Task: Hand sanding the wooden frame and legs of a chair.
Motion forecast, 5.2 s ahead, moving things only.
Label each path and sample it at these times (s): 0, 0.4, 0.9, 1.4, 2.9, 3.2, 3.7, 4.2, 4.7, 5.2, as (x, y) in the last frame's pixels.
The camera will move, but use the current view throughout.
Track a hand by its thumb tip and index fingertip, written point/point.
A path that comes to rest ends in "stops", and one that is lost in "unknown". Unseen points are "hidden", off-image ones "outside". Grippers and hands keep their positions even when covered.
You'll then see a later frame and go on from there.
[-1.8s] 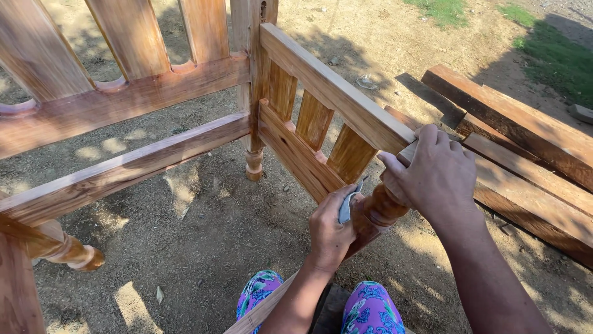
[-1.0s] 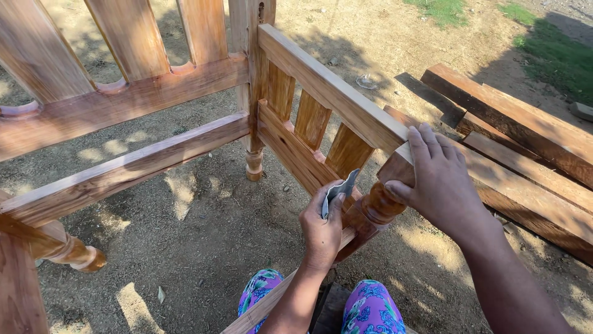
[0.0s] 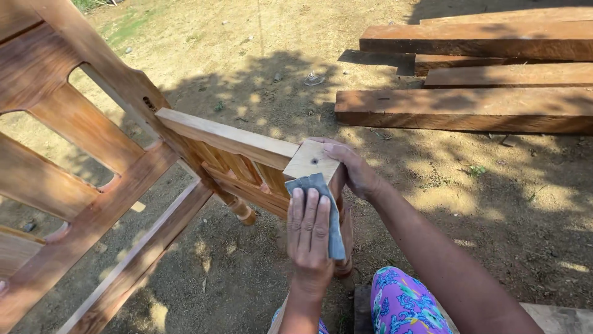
folded gray sandpaper: (320, 199) (331, 196) (336, 215) (334, 215) (308, 198) (280, 194) (262, 198) (286, 186) (323, 189) (336, 181)
left hand: (328, 217)/(319, 199) (340, 209)/(330, 191) (342, 224)/(336, 207) (340, 228)/(338, 209) (319, 209)/(298, 190) (295, 206)/(270, 182) (269, 212)/(251, 187) (293, 190)/(278, 165) (330, 201)/(330, 178) (338, 205)/(346, 179)
right hand: (329, 148)/(308, 142) (332, 146)/(309, 143) (337, 146)/(312, 143) (336, 146)/(311, 143) (340, 143)/(320, 147) (326, 191)/(327, 130) (323, 202)/(331, 129) (313, 201)/(337, 127) (317, 189)/(345, 133) (318, 192)/(340, 155)

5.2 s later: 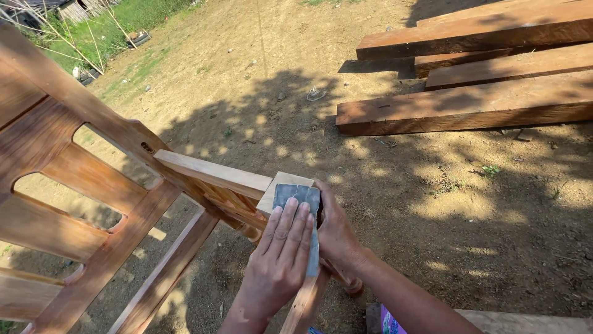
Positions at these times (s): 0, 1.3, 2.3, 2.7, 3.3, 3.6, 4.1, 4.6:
folded gray sandpaper: (300, 215) (310, 196) (314, 188) (286, 177) (306, 183) (298, 184) (298, 182) (316, 191)
left hand: (305, 239)/(310, 213) (305, 213)/(315, 190) (309, 198)/(308, 178) (284, 188)/(291, 175) (285, 201)/(310, 177) (283, 199)/(300, 177) (285, 194)/(303, 174) (300, 201)/(323, 182)
right hand: (293, 223)/(312, 183) (290, 229)/(302, 191) (286, 247)/(311, 193) stops

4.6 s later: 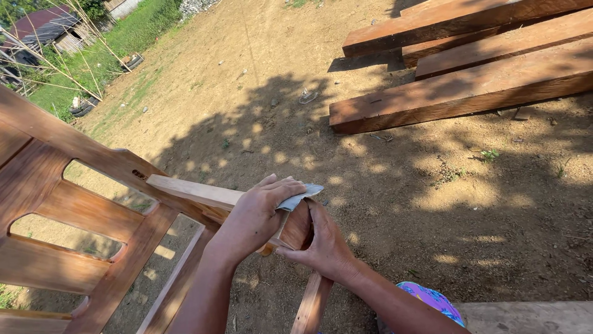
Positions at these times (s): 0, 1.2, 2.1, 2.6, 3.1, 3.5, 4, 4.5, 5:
folded gray sandpaper: (297, 196) (293, 214) (251, 209) (249, 183) (238, 240) (261, 257) (227, 247) (219, 244) (226, 249)
left hand: (282, 208)/(303, 186) (298, 244)/(299, 215) (254, 230)/(249, 199) (251, 205)/(256, 179) (261, 252)/(240, 236) (271, 268)/(250, 251) (253, 256)/(228, 244) (251, 253)/(208, 244) (249, 256)/(216, 247)
right hand: (277, 254)/(301, 197) (284, 234)/(300, 199) (280, 243)/(303, 193) (277, 238)/(298, 201) (279, 234)/(298, 181) (293, 215)/(308, 178) (279, 235)/(294, 185) (258, 243)/(277, 186) (246, 226)/(256, 194)

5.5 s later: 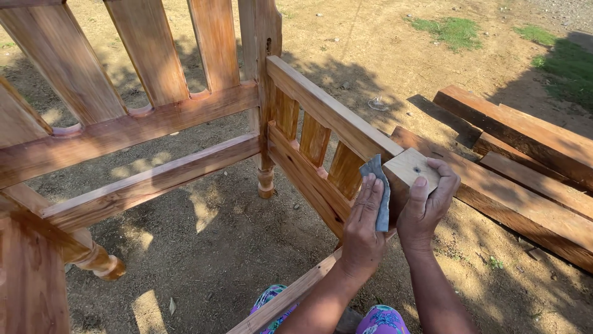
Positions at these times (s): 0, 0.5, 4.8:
folded gray sandpaper: (378, 189) (282, 232) (318, 120)
left hand: (386, 208)/(377, 179) (284, 251)/(280, 224) (322, 135)/(312, 107)

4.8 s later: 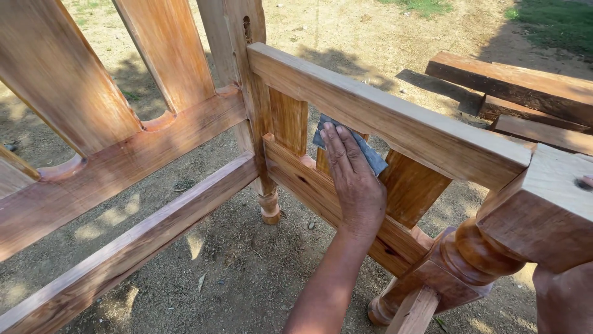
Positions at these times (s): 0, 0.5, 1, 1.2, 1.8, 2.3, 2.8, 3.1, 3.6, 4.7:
folded gray sandpaper: (350, 146) (347, 149) (339, 188) (323, 180) (406, 200) (400, 207) (417, 190) (419, 187) (416, 216) (410, 193)
left hand: (357, 164)/(339, 128) (358, 158)/(344, 133) (355, 202)/(333, 172) (324, 192)/(323, 172) (411, 232)/(423, 211) (402, 238)/(417, 219) (417, 215)/(433, 197) (422, 206)/(439, 188) (420, 240)/(436, 224) (412, 214)/(428, 194)

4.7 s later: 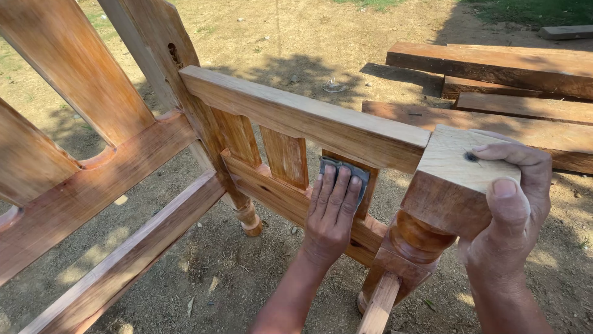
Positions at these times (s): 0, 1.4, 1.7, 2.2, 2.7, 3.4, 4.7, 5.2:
folded gray sandpaper: (344, 178) (330, 193) (339, 186) (357, 195) (367, 194) (350, 204) (348, 168) (352, 185)
left hand: (350, 198)/(357, 177) (334, 210)/(340, 190) (342, 208)/(347, 188) (360, 221)/(368, 202) (374, 217)/(383, 199) (355, 228)/(360, 208) (354, 187)/(357, 168) (355, 209)/(359, 191)
right hand: (503, 186)/(496, 162) (499, 187)/(492, 168) (498, 186)/(490, 168) (492, 186)/(483, 167) (497, 190)/(485, 166) (493, 191)/(488, 170) (495, 191)/(486, 167) (493, 189)/(484, 161)

